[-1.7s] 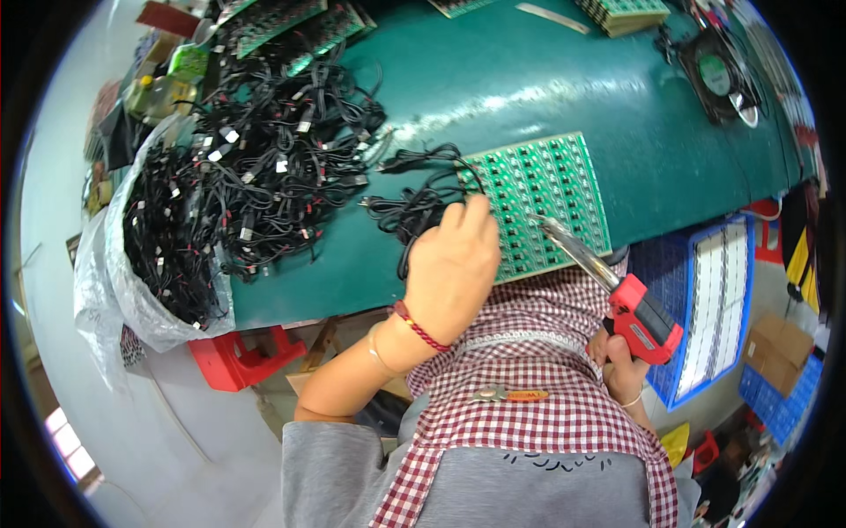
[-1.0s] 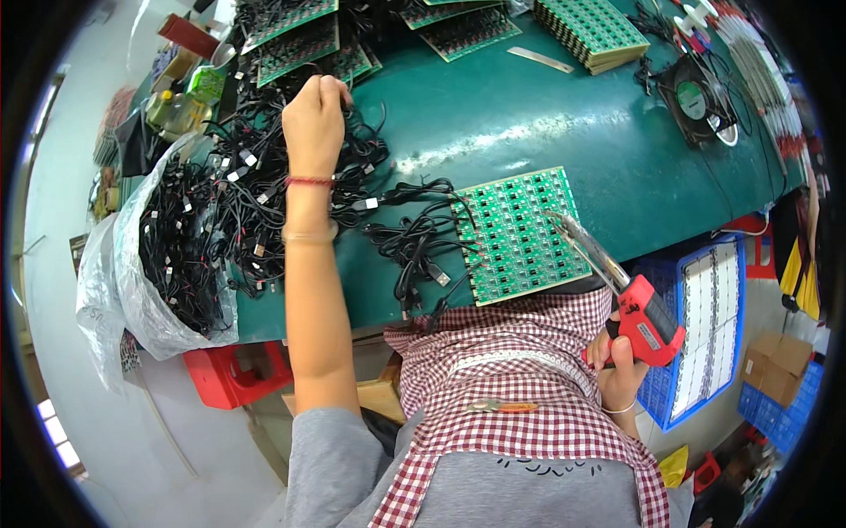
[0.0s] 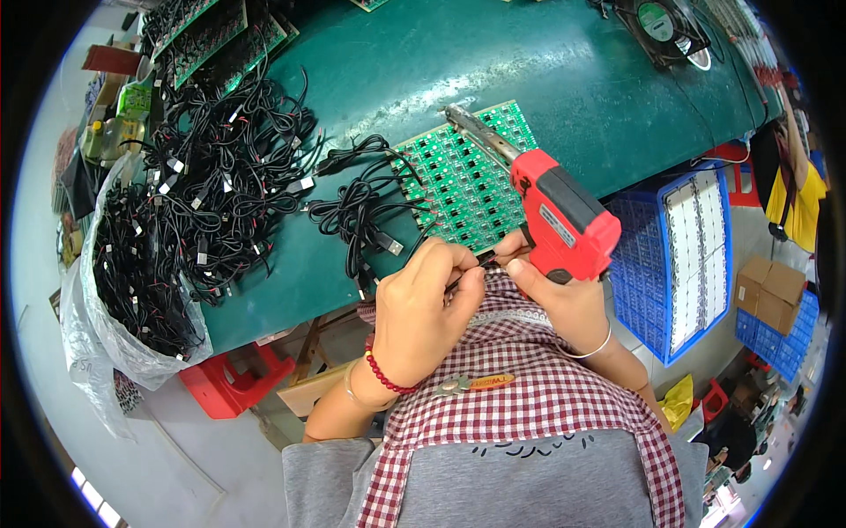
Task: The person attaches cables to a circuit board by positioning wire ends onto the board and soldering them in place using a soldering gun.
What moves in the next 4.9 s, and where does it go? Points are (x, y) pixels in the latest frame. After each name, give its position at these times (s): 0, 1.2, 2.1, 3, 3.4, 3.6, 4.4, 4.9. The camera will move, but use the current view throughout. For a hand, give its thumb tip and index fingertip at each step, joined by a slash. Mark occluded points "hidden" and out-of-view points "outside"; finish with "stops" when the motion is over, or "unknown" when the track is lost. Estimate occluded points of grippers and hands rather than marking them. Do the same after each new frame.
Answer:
red soldering gun: (537, 180) (519, 173) (589, 266) (574, 285) (578, 283) (587, 280) (573, 292) (586, 281)
black USB cable: (484, 267) (480, 272) (425, 215) (429, 221) (428, 221) (416, 222) stops
left hand: (471, 271)/(466, 267) (483, 271)/(475, 279) (429, 236)/(426, 238) stops
right hand: (514, 264)/(513, 241) (499, 271)/(497, 258) (576, 317)/(573, 304) (560, 333)/(561, 314) (564, 335)/(566, 311) (571, 332)/(571, 309) (562, 338)/(562, 322) (572, 330)/(571, 321)

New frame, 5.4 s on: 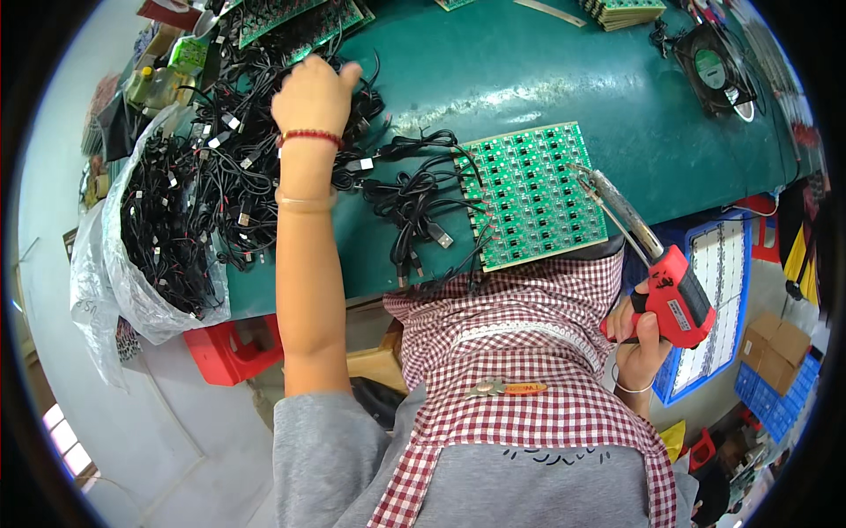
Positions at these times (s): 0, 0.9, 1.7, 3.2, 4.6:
red soldering gun: (665, 271) (669, 228) (595, 185) (571, 199) (593, 318)
black USB cable: (341, 77) (458, 197) (535, 279) (530, 295) (501, 246)
left hand: (346, 78)/(317, 75) (413, 136)/(440, 122) (525, 290)/(522, 277) (517, 299)/(517, 297) (482, 249)/(480, 239)
right hand: (652, 313)/(641, 281) (611, 294)/(623, 247) (551, 275)/(551, 270) (541, 294)/(541, 278) (578, 362)/(586, 346)

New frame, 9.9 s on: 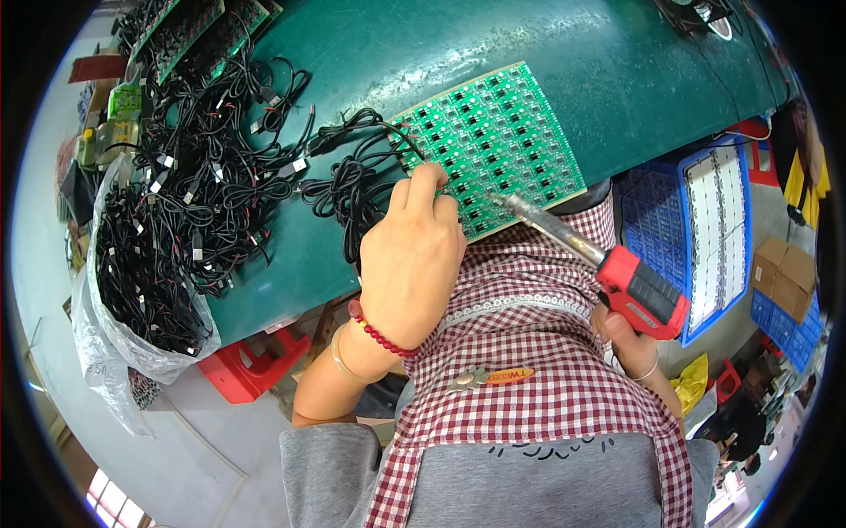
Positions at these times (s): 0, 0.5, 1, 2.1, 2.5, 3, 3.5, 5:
red soldering gun: (617, 271) (690, 224) (687, 209) (538, 146) (520, 164) (617, 242) (600, 277) (595, 282)
black USB cable: (448, 243) (420, 276) (420, 276) hidden hidden hidden hidden hidden
black USB cable: hidden hidden (245, 55) (499, 267) (492, 266) (439, 219) stops
right hand: (598, 322)/(599, 312) (678, 276)/(664, 236) (663, 264)/(658, 222) (518, 268)/(518, 252) (503, 279)/(515, 234) (600, 299)/(603, 292) (585, 332)/(588, 305) (579, 334)/(583, 314)

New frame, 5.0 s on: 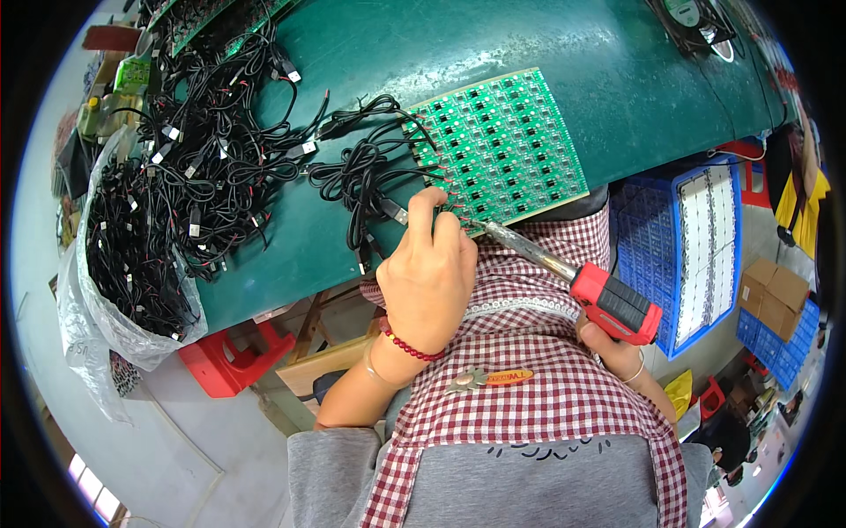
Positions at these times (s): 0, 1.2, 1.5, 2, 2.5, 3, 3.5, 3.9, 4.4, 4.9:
red soldering gun: (591, 285) (598, 286) (595, 290) (602, 287) (670, 201) (633, 103) (608, 118) (583, 93) (546, 77) (532, 86)
green circuit board panel: (497, 152) (497, 152) (497, 152) (497, 152) (497, 152) (487, 158) (465, 176) (459, 158) stops
black USB cable: (447, 213) (440, 215) (444, 222) (445, 225) (436, 208) (396, 278) stops
black USB cable: hidden hidden hidden hidden hidden hidden (317, 84) (371, 175) (484, 197) (459, 179)
left hand: (455, 232)/(448, 239) (454, 232)/(448, 239) (456, 235)/(450, 245) (457, 235)/(453, 243) (450, 219)/(446, 211) (384, 166)/(370, 149) (329, 105)/(318, 104) (406, 150)/(397, 166) (478, 206)/(462, 205) (441, 173)/(433, 172)
right hand: (574, 336)/(578, 317) (580, 337)/(583, 318) (579, 339)/(583, 323) (583, 335)/(585, 320) (648, 255)/(636, 219) (624, 164)/(606, 130) (597, 187)/(588, 147) (544, 206)/(547, 156) (507, 199)/(520, 156) (507, 196)/(514, 179)

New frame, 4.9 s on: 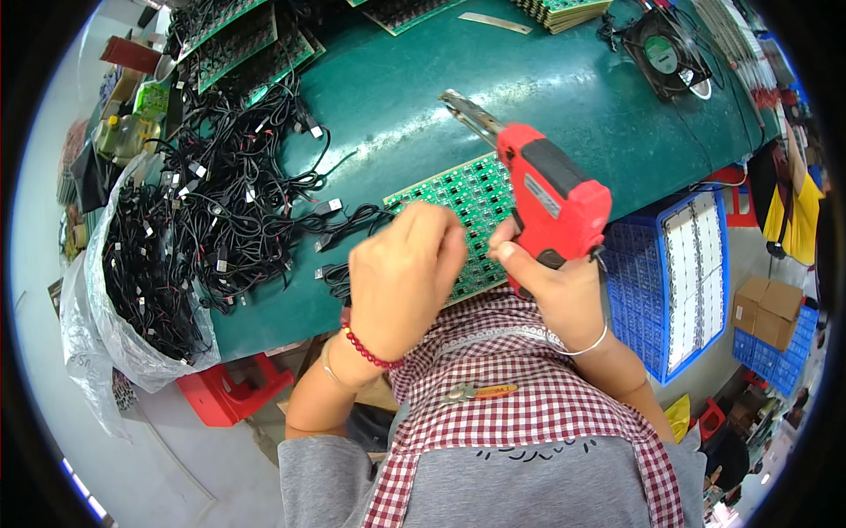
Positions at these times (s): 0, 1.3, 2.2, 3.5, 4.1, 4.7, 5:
red soldering gun: (525, 156) (545, 224) (543, 224) (550, 226) (556, 223) (555, 233) (568, 235)
black USB cable: (463, 235) (322, 235) stops
left hand: (448, 230)/(442, 229) (414, 183)/(407, 184) (412, 186)/(406, 184) (414, 182)/(409, 182) (415, 181)/(409, 182) (420, 184)/(414, 183) (421, 186)/(417, 185)
right hand: (502, 249)/(508, 235) (545, 284)/(549, 260) (544, 284)/(547, 259) (544, 290)/(550, 265) (550, 286)/(557, 266) (558, 287)/(557, 267) (564, 288)/(564, 271)

